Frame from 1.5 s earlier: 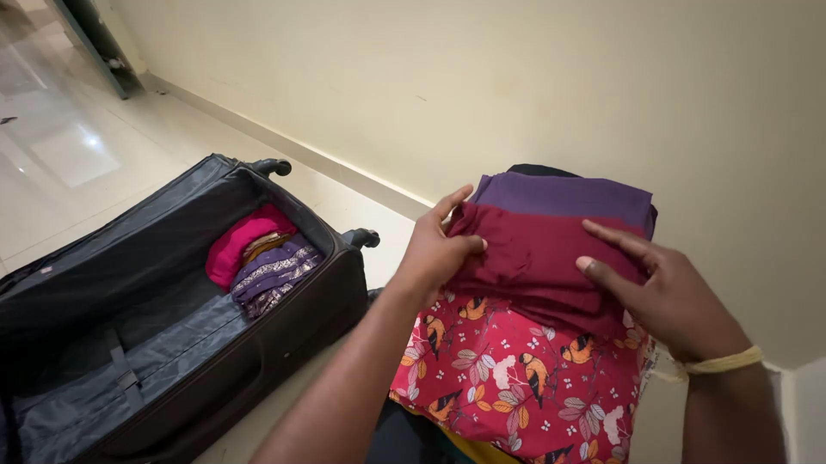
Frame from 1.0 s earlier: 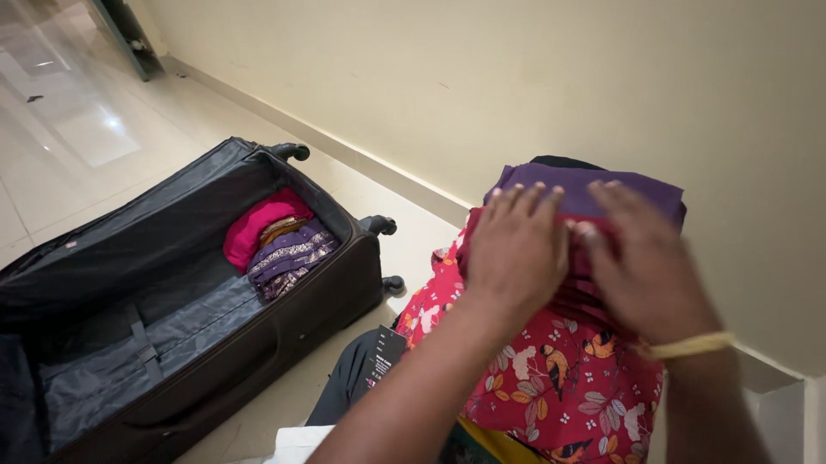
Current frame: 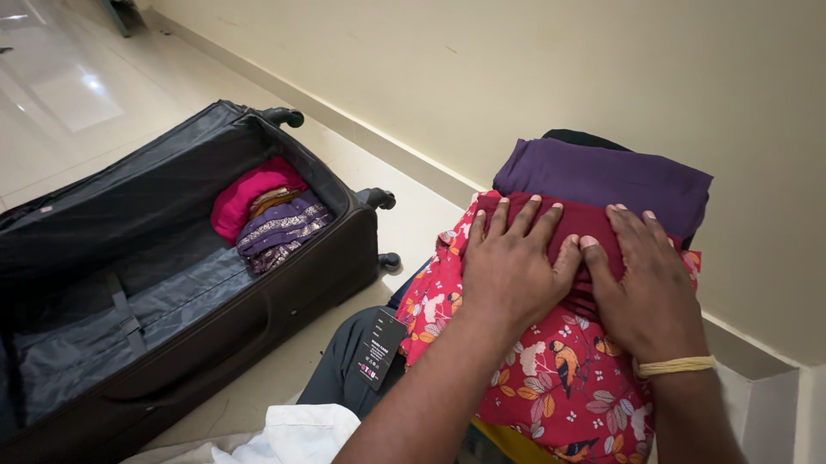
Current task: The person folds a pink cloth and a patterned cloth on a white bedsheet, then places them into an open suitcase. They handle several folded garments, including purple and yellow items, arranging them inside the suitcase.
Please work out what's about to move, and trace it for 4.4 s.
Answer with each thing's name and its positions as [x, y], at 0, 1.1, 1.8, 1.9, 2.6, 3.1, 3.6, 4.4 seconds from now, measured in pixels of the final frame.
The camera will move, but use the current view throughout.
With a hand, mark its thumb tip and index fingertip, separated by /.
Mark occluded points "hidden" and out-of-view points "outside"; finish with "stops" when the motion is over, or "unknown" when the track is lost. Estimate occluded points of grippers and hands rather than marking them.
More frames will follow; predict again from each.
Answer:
left hand: [573, 242]/[554, 202] [597, 259]/[576, 208] [593, 273]/[581, 215] [587, 268]/[563, 210] [478, 214]/[481, 181] [307, 208]/[322, 203] [253, 206]/[257, 216] [291, 285]/[284, 263]
right hand: [590, 246]/[614, 211] [618, 248]/[626, 215] [619, 263]/[621, 227] [625, 262]/[636, 229] [499, 213]/[501, 191] [325, 201]/[335, 199] [289, 208]/[289, 209] [316, 220]/[307, 216]

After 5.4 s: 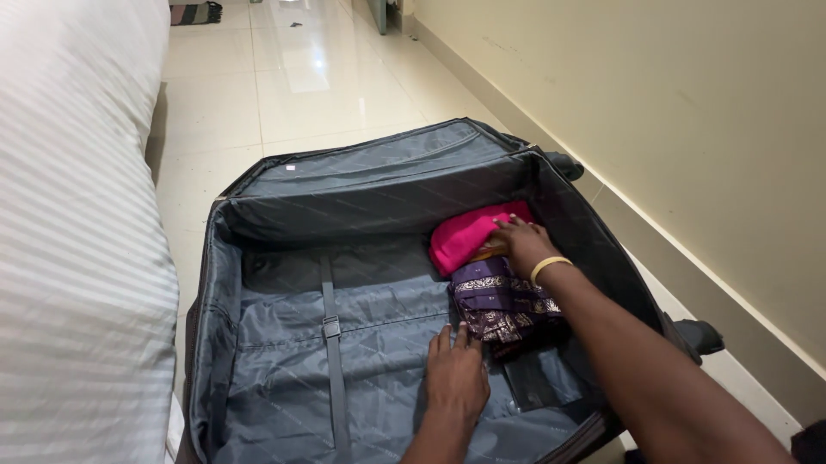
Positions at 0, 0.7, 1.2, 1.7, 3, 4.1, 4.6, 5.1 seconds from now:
bright pink cloth: [475, 232] [475, 232] [475, 232] [475, 232] [436, 239] [444, 307] [414, 285] [397, 297]
left hand: [481, 366]/[473, 340] [484, 367]/[475, 338] [483, 364]/[475, 339] [483, 365]/[476, 341] [400, 306]/[420, 292] [431, 306]/[410, 288] [374, 292]/[399, 279] [404, 305]/[388, 305]
right hand: [513, 259]/[490, 240] [501, 245]/[493, 228] [487, 260]/[480, 241] [478, 260]/[483, 244] [462, 218]/[450, 207] [444, 280]/[424, 282] [431, 265]/[418, 266] [415, 286]/[401, 292]

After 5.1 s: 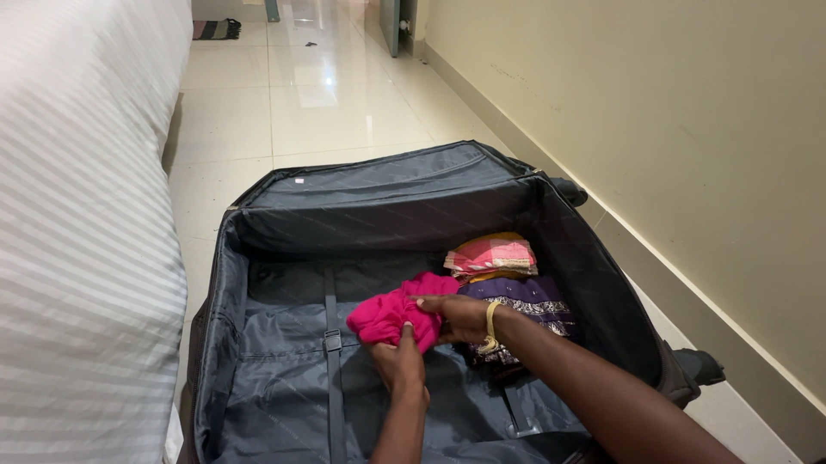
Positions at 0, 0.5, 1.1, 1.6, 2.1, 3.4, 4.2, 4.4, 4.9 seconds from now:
bright pink cloth: [400, 313] [412, 299] [417, 284] [436, 298] [441, 286] outside outside outside outside
left hand: [408, 321]/[392, 321] [417, 308]/[400, 291] [387, 300]/[380, 290] [405, 308]/[384, 299] [388, 295]/[379, 270] outside unknown
right hand: [419, 303]/[404, 308] [438, 273]/[420, 293] [470, 261]/[465, 262] [483, 275]/[476, 280] [499, 262]/[491, 267] [418, 432]/[401, 429] outside outside outside

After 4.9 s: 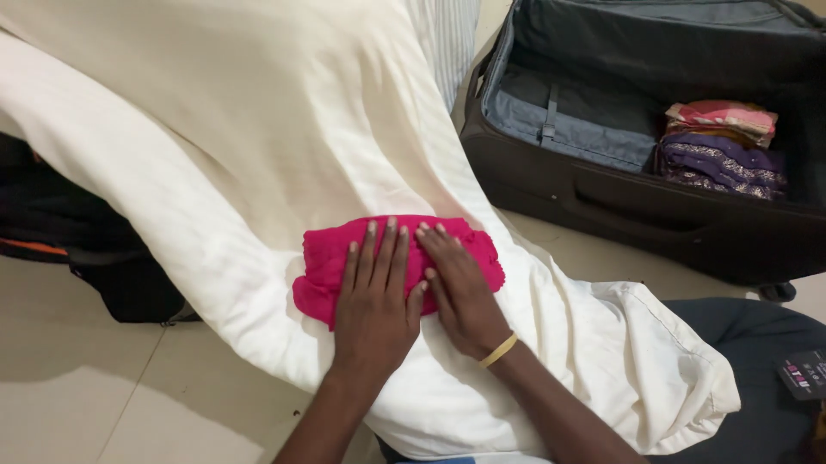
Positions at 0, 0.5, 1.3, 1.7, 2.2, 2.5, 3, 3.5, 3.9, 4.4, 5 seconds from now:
left hand: [422, 282]/[403, 233] [420, 305]/[413, 260] [390, 266]/[380, 246] [352, 330]/[343, 294] [334, 311]/[317, 294] [334, 269]/[334, 266] [343, 263]/[324, 244] [390, 310]/[390, 289] [406, 317]/[395, 266] [404, 292]/[406, 252] [410, 292]/[406, 243]
right hand: [431, 272]/[425, 233] [467, 261]/[465, 224] [467, 251]/[468, 238] [422, 323]/[427, 275] [440, 278]/[436, 267] [422, 283]/[427, 255] [421, 242]/[429, 235] [434, 296]/[433, 263] [416, 316]/[417, 261] [416, 322]/[414, 269] [511, 284]/[522, 267]

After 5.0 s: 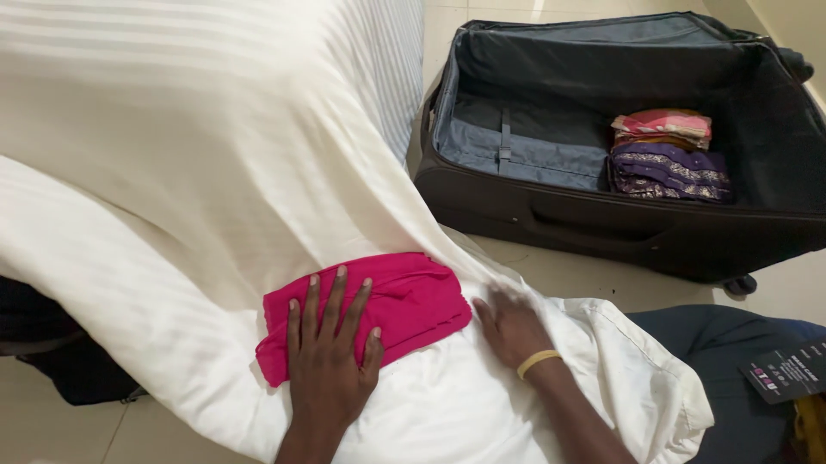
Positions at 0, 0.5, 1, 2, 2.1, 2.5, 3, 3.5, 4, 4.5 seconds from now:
bright pink cloth: [366, 313] [366, 313] [366, 313] [371, 313] [374, 316] [428, 256] [403, 252] [385, 287] [366, 312] [356, 307]
left hand: [375, 331]/[364, 283] [373, 334]/[361, 282] [376, 327]/[360, 281] [323, 328]/[313, 306] [327, 317]/[318, 292] [386, 273]/[394, 268] [287, 265]/[366, 253] [302, 283]/[321, 267] [271, 292]/[241, 275] [342, 311]/[319, 264]
right hand: [480, 302]/[489, 282] [383, 361]/[366, 309] [403, 333]/[399, 287] [349, 357]/[348, 281] [341, 394]/[344, 288] [424, 275]/[414, 259] [453, 222]/[408, 196] [457, 254]/[436, 235] [448, 276]/[439, 267] [359, 323]/[353, 276]

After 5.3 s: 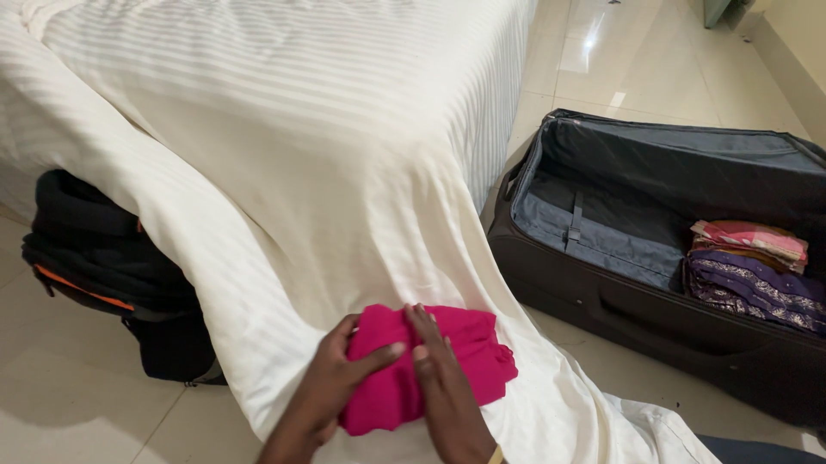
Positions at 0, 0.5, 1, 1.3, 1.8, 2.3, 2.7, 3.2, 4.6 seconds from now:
bright pink cloth: [426, 365] [539, 321] [540, 327] [543, 324] [578, 328] [574, 333] [577, 330] [608, 320] outside
left hand: [397, 347]/[387, 320] [557, 318]/[563, 288] [542, 406]/[552, 435] [508, 387]/[522, 386] [481, 285]/[527, 269] [522, 287]/[522, 274] [548, 277]/[535, 247] [595, 260]/[612, 232] outside
right hand: [419, 351]/[411, 312] [595, 331]/[558, 293] [637, 307]/[556, 266] [612, 305]/[563, 267] [704, 353]/[656, 313] [616, 345]/[639, 328] [649, 351]/[630, 339] [635, 359]/[636, 340] unknown

